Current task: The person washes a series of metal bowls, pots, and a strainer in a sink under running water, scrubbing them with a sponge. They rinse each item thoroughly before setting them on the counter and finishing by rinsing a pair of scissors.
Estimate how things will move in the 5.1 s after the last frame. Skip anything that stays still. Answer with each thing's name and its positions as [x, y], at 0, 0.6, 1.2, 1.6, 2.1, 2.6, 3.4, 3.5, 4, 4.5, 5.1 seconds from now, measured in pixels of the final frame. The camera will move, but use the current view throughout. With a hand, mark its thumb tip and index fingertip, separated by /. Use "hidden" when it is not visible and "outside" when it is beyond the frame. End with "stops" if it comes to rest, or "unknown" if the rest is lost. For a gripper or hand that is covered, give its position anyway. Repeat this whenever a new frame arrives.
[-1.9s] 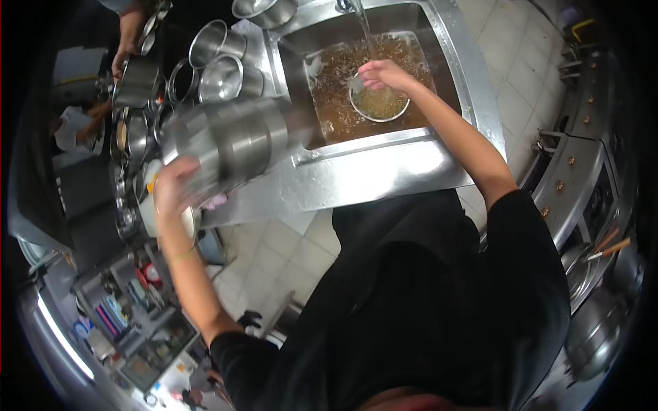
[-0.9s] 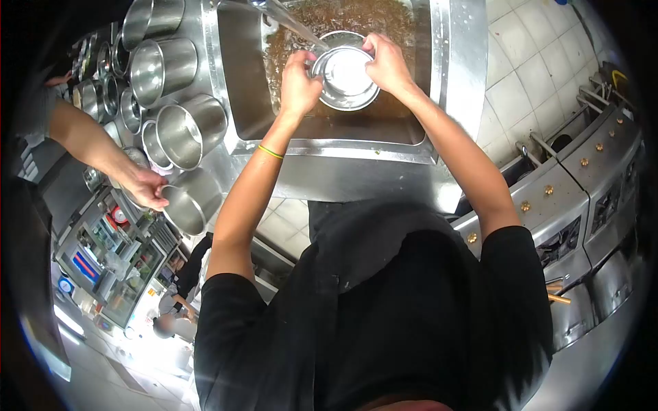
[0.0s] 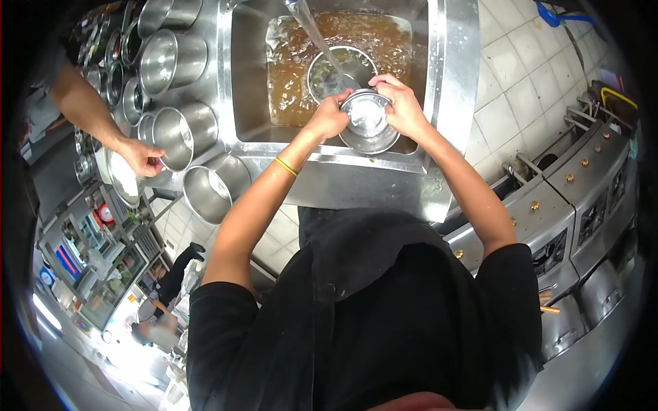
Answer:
small steel cup: [368, 121] [377, 122] [375, 99] [346, 44] [334, 40] [357, 72] [323, 72] [327, 69] [354, 62] [318, 70] [339, 59]
small steel cup: [369, 132] [374, 129] [381, 106] [384, 116] stops
small shallow steel cup: [367, 115] [377, 117] [376, 93] [348, 41] [335, 39] [276, 65] stops
blue-green sponge: hidden hidden outside outside outside outside [310, 56] [350, 47] [375, 82] [339, 60] [355, 49]
left hand: [343, 114]/[353, 86] [355, 118]/[360, 100] [344, 87]/[340, 73] [323, 44]/[317, 42] [339, 73]/[345, 60] [351, 54]/[349, 53] [304, 54]/[324, 49] [302, 66]/[309, 61] [344, 64]/[350, 63] [302, 56]/[310, 51] [336, 77]/[345, 37]
right hand: [391, 102]/[385, 97] [396, 101]/[401, 93] [396, 80]/[404, 76] [363, 20]/[358, 9] [363, 26]/[364, 18] outside [325, 59]/[316, 42] [336, 49]/[334, 41] [364, 47]/[351, 50] [316, 65]/[311, 60] [348, 32]/[339, 40]

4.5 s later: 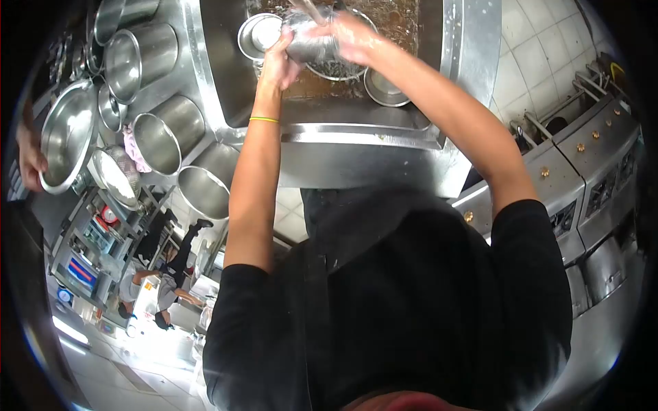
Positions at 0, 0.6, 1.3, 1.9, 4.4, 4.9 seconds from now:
small steel cup: [311, 39] [335, 24] [357, 31] [329, 46] [154, 184] [154, 184]
small steel cup: [388, 85] [388, 85] [388, 85] [388, 85] [315, 43] [312, 30]
blue-green sponge: [334, 26] [355, 13] outside hidden hidden [289, 25]
left hand: [289, 25]/[298, 17] [334, 48]/[341, 0] [358, 35]/[338, 23] [337, 44]/[321, 42] [287, 32]/[288, 31] [273, 33]/[301, 18]
right hand: [307, 34]/[301, 28] outside/[332, 1] outside outside unknown

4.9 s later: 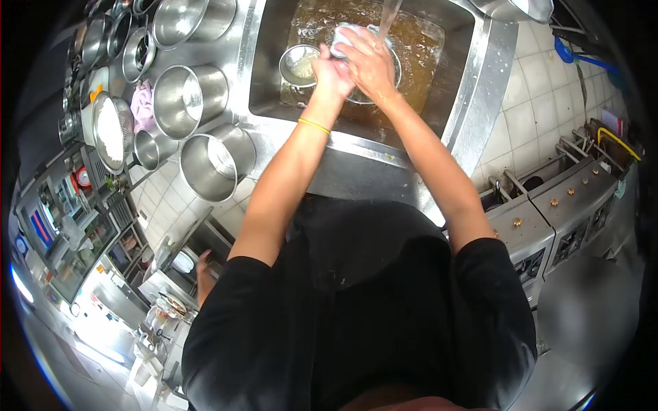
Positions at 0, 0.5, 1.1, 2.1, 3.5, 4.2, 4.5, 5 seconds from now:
small steel cup: [350, 51] [368, 62] [361, 66] [383, 59] [390, 74] [160, 104] [146, 89] [146, 89]
blue-green sponge: [347, 38] hidden hidden [492, 34] hidden hidden hidden hidden
straight-sided steel pot: [216, 162] [216, 162] [216, 162] [216, 162] [216, 162] [216, 162] [229, 164] [413, 52]
left hand: [325, 41]/[350, 37] [357, 42]/[372, 49] [357, 45]/[354, 36] [387, 65]/[375, 30] [161, 194]/[152, 187] [173, 196]/[159, 192] [233, 203]/[234, 203] [408, 35]/[398, 31]
right hand: [354, 52]/[340, 41] [398, 49]/[384, 47] [362, 79]/[358, 59] [492, 33]/[506, 25] [400, 84]/[392, 77] [133, 120]/[135, 112] [301, 14]/[297, 4] outside

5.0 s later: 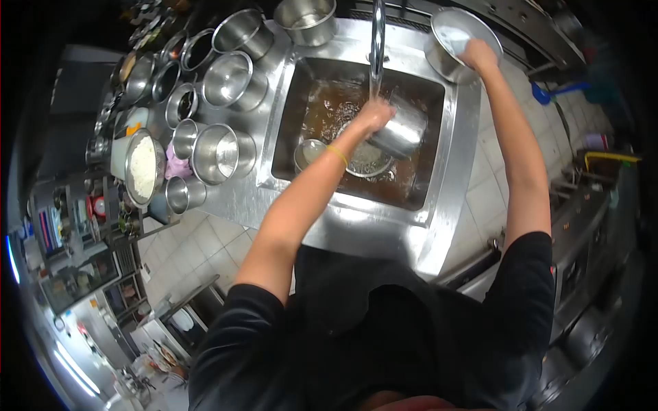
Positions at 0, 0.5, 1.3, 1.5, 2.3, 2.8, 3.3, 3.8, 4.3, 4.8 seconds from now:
blue-green sponge: hidden [420, 58] [372, 142] [353, 146] [331, 126] [365, 157] [405, 110] hidden hidden hidden
straight-sided steel pot: [399, 125] [362, 142] [342, 144] [339, 134] [334, 153] [355, 126] [374, 126] [376, 135] [367, 136] [378, 131]
left hand: [392, 111]/[386, 109] [344, 127]/[347, 124] [331, 123]/[339, 124] [329, 125]/[341, 124] [331, 138]/[335, 138] [356, 130]/[354, 118] [382, 129]/[378, 121] [360, 138]/[365, 139] [372, 107]/[369, 100] [373, 106]/[371, 99]
right hand: [463, 49]/[469, 44] [423, 65]/[421, 53] [371, 143]/[371, 135] [357, 148]/[354, 141] [331, 127]/[330, 127] [383, 133]/[372, 126] [412, 107]/[413, 98] [379, 164]/[373, 159] [378, 163]/[371, 158] [369, 149]/[367, 141]

